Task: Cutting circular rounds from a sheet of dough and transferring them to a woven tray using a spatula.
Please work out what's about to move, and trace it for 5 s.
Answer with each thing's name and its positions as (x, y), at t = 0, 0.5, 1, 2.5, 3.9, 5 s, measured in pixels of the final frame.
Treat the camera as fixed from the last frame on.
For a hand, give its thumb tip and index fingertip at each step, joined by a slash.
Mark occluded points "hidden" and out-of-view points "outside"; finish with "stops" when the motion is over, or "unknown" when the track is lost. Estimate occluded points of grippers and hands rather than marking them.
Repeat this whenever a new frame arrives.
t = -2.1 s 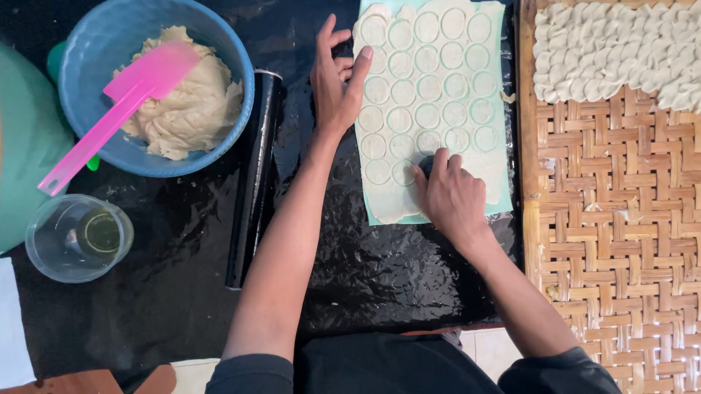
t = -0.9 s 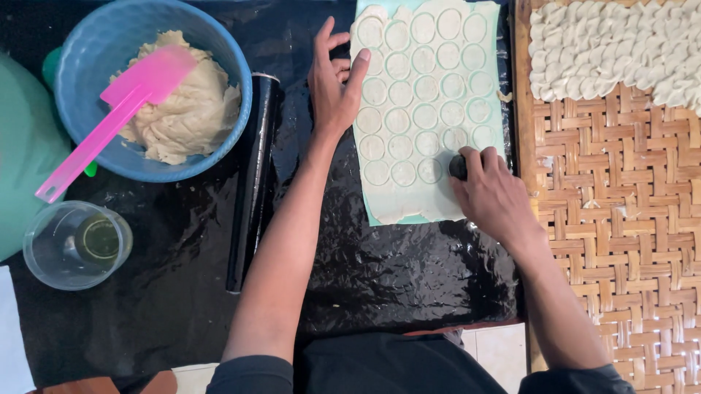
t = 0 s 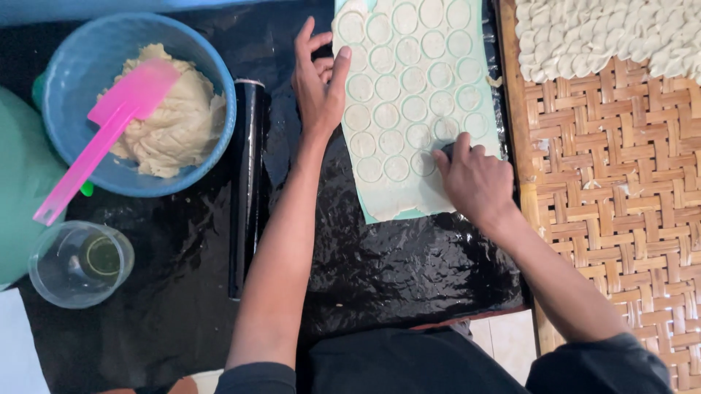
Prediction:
small black round cutter: (448, 152) (488, 160) (479, 162) (383, 178) (403, 178) (436, 164)
left hand: (345, 53)/(310, 19) (352, 52)/(310, 10) (350, 51)/(315, 10) (325, 56)/(274, 32) (327, 65)/(281, 38) (330, 67)/(288, 39)
right hand: (436, 153)/(467, 152) (482, 177)/(502, 145) (474, 175)/(490, 150) (376, 188)/(390, 154) (394, 186)/(413, 160) (423, 168)/(448, 155)

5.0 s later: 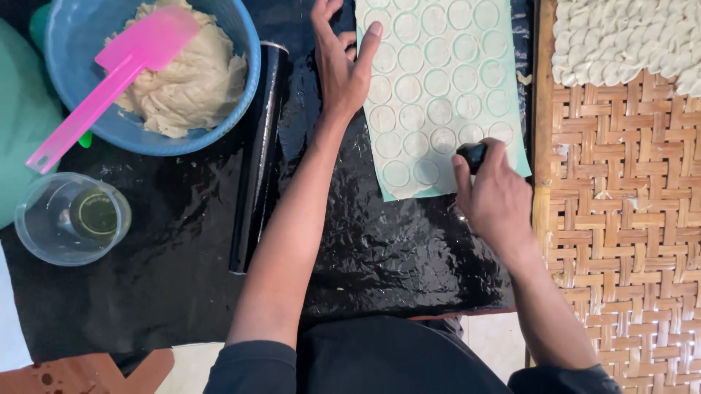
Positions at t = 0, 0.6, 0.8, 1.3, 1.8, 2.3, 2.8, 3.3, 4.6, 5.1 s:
small black round cutter: (471, 156) (449, 168) (449, 167) (507, 155) (484, 169) (480, 173) (526, 171) (513, 165) (557, 190) (537, 195)
green mat with dough sheet: (439, 81) (439, 81) (439, 81) (439, 81) (439, 81) (439, 81) (439, 81) (439, 81) (447, 96) (440, 92)
thin dough round: (381, 22) (381, 22) (381, 22) (381, 22) (381, 22) (381, 22) (381, 22) (381, 22) (377, 42) (375, 21)
thin dough round: outside outside outside outside outside outside outside outside (377, 12) outside
thin dough round: outside outside outside outside outside outside outside outside (402, 13) outside
left hand: (376, 33)/outside (380, 32)/outside (380, 32)/outside (382, 30)/outside (384, 31)/outside (386, 31)/outside (389, 29)/outside (388, 28)/outside (359, 69)/(378, 63) (334, 66)/(370, 53)
right hand: (458, 159)/(485, 149) (440, 173)/(470, 165) (436, 178)/(461, 162) (494, 160)/(523, 144) (468, 174)/(501, 171) (467, 177)/(499, 175) (516, 176)/(549, 158) (500, 170)/(533, 172) (551, 185)/(564, 197) (539, 190)/(552, 186)

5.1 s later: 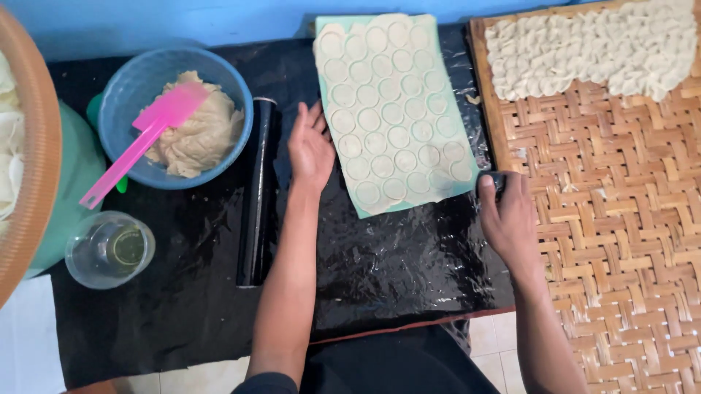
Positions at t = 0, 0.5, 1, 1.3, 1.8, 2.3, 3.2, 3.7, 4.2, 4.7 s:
small black round cutter: (492, 184) (417, 161) (341, 138) (295, 124) stops
pink plastic spatula: (150, 134) (150, 134) (150, 134) (142, 113) (134, 95) (427, 130) (415, 146) (414, 146) (412, 146) (408, 150)
green mat with dough sheet: (394, 115) (402, 106) (422, 116) (420, 111) (414, 108) (393, 131) (409, 135) stops
thin dough round: (343, 95) (346, 95) (367, 100) (368, 92) (359, 85) (347, 104) (357, 125) stops
thin dough round: (336, 71) (338, 68) (360, 75) (360, 65) (352, 56) (342, 76) (350, 97) stops
thin dough round: (331, 45) (331, 41) (353, 50) (354, 37) (347, 26) (340, 44) (347, 69) (350, 70) stops
thin dough round: (355, 47) (357, 41) (379, 51) (379, 38) (371, 30) (365, 53) (372, 69) (374, 68) stops
left hand: (299, 107)/(329, 94) (318, 131)/(336, 116) (340, 115)/(369, 113) (344, 122)/(364, 112) (340, 119)/(357, 111) (314, 115)/(334, 94) (330, 114)/(344, 98) stops
right hand: (487, 177)/(501, 173) (272, 134)/(278, 100) (260, 113)/(247, 84) (92, 160)/(115, 156) (143, 142)/(153, 127) (443, 181)/(437, 155) (428, 174)/(430, 156) (426, 174)/(430, 157) (423, 168)/(426, 157) (423, 176)/(418, 167)

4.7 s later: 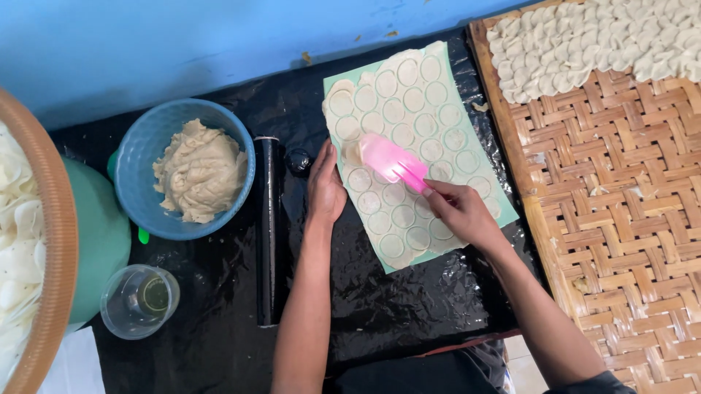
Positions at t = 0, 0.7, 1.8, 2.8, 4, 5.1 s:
pink plastic spatula: (407, 171) (645, 162) outside (545, 165) (527, 165) outside
green mat with dough sheet: (414, 154) (404, 151) (509, 200) (521, 195) (518, 196) (518, 204)
thin dough round: (356, 151) (638, 104) outside hidden hidden hidden
thin dough round: (347, 128) (332, 127) (462, 145) (484, 130) (493, 127) outside
thin dough round: (342, 104) (324, 99) (459, 124) (490, 107) (492, 107) (486, 115)
thin dough round: (366, 98) (353, 92) (484, 127) (515, 113) (516, 117) (511, 124)
left hand: (330, 147)/(343, 130) (321, 147)/(331, 127) (436, 158)/(448, 150) (454, 142)/(468, 130) (455, 141)/(471, 130) (452, 150)/(467, 138)
right hand: (427, 194)/(423, 184) (639, 194)/(621, 195) outside (545, 202)/(555, 182) (534, 198)/(539, 185) outside

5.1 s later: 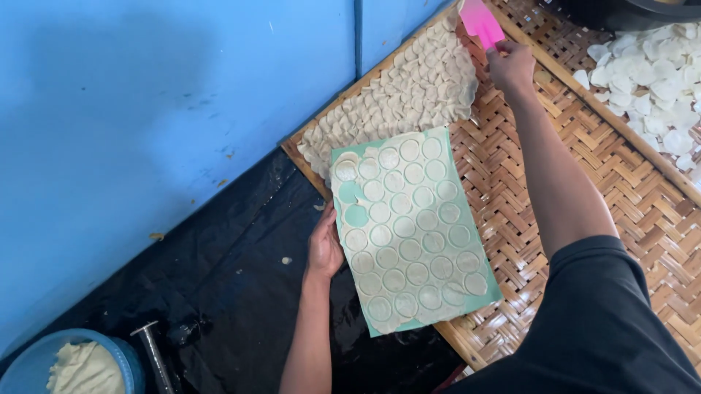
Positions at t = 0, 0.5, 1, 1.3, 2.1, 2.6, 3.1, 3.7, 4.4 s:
pink plastic spatula: (487, 32) (494, 33) (451, 128) (407, 189) (392, 188) (397, 198) (402, 207) (399, 191) (391, 192)
thin dough round: (462, 5) (456, 23) (456, 23) (456, 23) (456, 23) hidden hidden hidden hidden
right hand: (489, 50)/(492, 48) (497, 54)/(502, 42) (465, 156)/(470, 139) (421, 216)/(422, 197) (411, 213)/(407, 194) (414, 224)/(412, 205) (423, 230)/(418, 213) (413, 219)/(411, 200) (406, 218)/(405, 202)

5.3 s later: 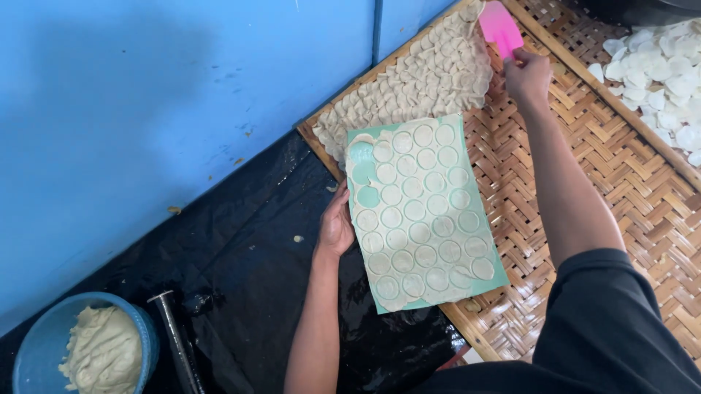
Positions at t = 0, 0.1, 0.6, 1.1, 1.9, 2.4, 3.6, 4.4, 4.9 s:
pink plastic spatula: (507, 42) (504, 33) (510, 40) (436, 156) (428, 167) (429, 166) (508, 50) (450, 161) (450, 160)
thin dough round: (474, 11) (470, 8) (467, 25) stops
thin dough round: (383, 151) (382, 150) (382, 152) (380, 150) (379, 149) (381, 146) (483, 31) (472, 46) (472, 46)
right hand: (508, 58)/(510, 53) (505, 52)/(509, 46) (517, 59)/(521, 50) (447, 182)/(450, 165) (440, 190)/(439, 175) (442, 191)/(439, 180) (510, 66)/(508, 64) (461, 189)/(463, 173) (461, 185)/(462, 170)

